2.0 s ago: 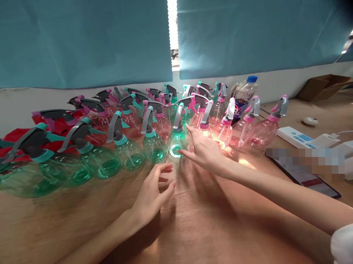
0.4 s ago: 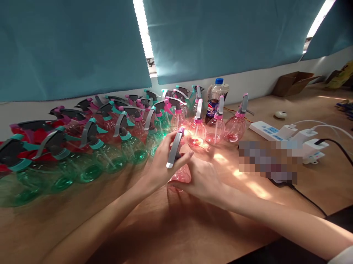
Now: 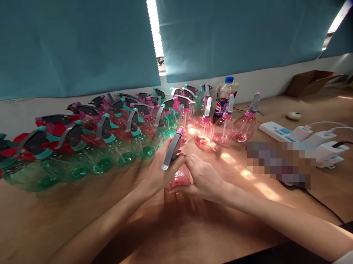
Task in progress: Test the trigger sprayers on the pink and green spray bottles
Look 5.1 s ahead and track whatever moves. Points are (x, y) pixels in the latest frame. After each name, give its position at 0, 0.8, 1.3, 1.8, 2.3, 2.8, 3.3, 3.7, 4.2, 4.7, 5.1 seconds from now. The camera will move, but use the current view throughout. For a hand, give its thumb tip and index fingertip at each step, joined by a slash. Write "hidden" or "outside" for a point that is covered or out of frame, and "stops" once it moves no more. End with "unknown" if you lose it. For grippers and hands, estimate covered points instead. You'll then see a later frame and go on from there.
pink spray bottle: (178, 166) (173, 160) (174, 159) stops
left hand: (182, 155)/(184, 149) (176, 155)/(181, 151) (180, 155)/(186, 147) (183, 154)/(187, 144) (183, 155)/(187, 143) (183, 155)/(187, 144) (182, 153)/(187, 144) (180, 153)/(184, 150) (179, 155)/(182, 154) (182, 154)/(185, 146) (184, 154)/(187, 143)
right hand: (171, 189)/(175, 164) (198, 176)/(192, 159) (199, 171)/(192, 159) stops

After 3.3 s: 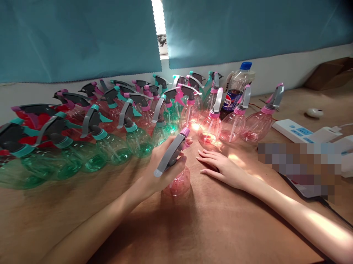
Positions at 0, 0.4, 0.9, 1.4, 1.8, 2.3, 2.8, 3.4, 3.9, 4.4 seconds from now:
left hand: (184, 158)/(191, 147) (182, 159)/(187, 155) (181, 160)/(184, 160) (185, 159)/(188, 149) (186, 160)/(191, 146) (186, 159)/(190, 145) (186, 160)/(190, 147) (186, 159)/(190, 148) (183, 159)/(187, 151) (181, 159)/(183, 158)

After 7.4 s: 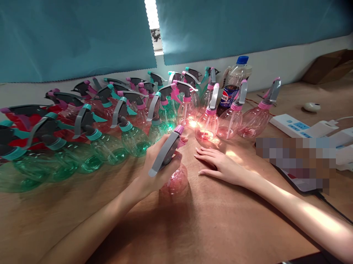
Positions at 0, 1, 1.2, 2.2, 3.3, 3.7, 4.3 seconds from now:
left hand: (179, 154)/(181, 150) (176, 158)/(173, 160) unknown
right hand: (200, 174)/(194, 157) (201, 182)/(194, 157) unknown

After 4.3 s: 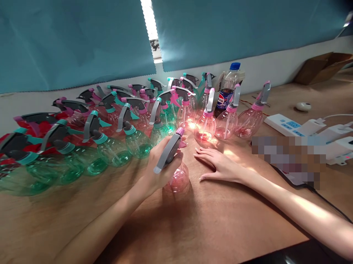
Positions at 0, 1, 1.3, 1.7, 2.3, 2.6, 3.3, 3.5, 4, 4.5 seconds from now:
pink spray bottle: (176, 164) (185, 158) (185, 138) (183, 127) (184, 124) stops
pink spray bottle: (207, 121) (207, 121) (207, 121) (207, 121) (207, 121) (207, 121) (205, 120) (208, 124) (215, 147) (190, 167)
left hand: (180, 154)/(183, 149) (194, 163)/(178, 133) (171, 179)/(166, 157) (168, 178)/(166, 162) (176, 170)/(175, 158) (187, 164)/(185, 154) (197, 166)/(196, 160) (197, 165)/(196, 160) (213, 156)/(201, 136) (201, 158)/(196, 147)
right hand: (201, 181)/(194, 156) (186, 176)/(187, 151) (184, 153)/(187, 131) (180, 140)/(184, 117) (187, 138)/(188, 116) (213, 130)/(215, 122) (199, 124)/(205, 116) (203, 128)/(208, 121) (213, 158)/(210, 140) (182, 188)/(191, 168)

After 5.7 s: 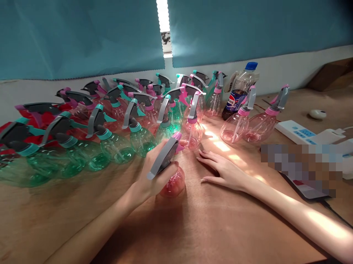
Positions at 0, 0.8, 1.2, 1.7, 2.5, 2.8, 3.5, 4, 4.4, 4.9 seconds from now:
left hand: (177, 163)/(180, 156) (177, 161)/(184, 150) (178, 161)/(186, 149) (178, 162)/(187, 147) (175, 162)/(188, 150) (176, 162)/(189, 150) (176, 162)/(185, 150) (174, 161)/(178, 158) (174, 162)/(176, 159) (177, 162)/(187, 147)
right hand: (202, 182)/(196, 158) (202, 178)/(196, 157) (202, 178)/(197, 157) (202, 178)/(196, 158) (202, 179)/(195, 162) (202, 179)/(196, 162) (202, 180)/(195, 164) (202, 185)/(193, 169) (202, 186)/(193, 170) (202, 182)/(194, 164)

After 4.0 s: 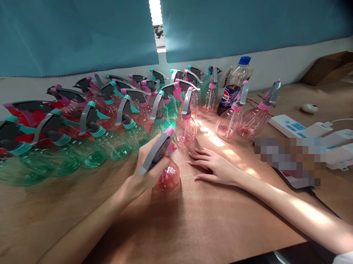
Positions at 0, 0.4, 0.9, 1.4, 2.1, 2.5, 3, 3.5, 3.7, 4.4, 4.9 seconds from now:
left hand: (167, 157)/(170, 154) (167, 157)/(169, 155) (170, 157)/(179, 143) (170, 158)/(179, 143) (170, 158)/(178, 145) (170, 158)/(178, 146) (168, 158)/(172, 156) (168, 159)/(166, 160) (168, 159)/(170, 159) (170, 160)/(177, 149) (170, 158)/(177, 148)
right hand: (196, 179)/(188, 164) (196, 180)/(188, 165) (196, 177)/(189, 159) stops

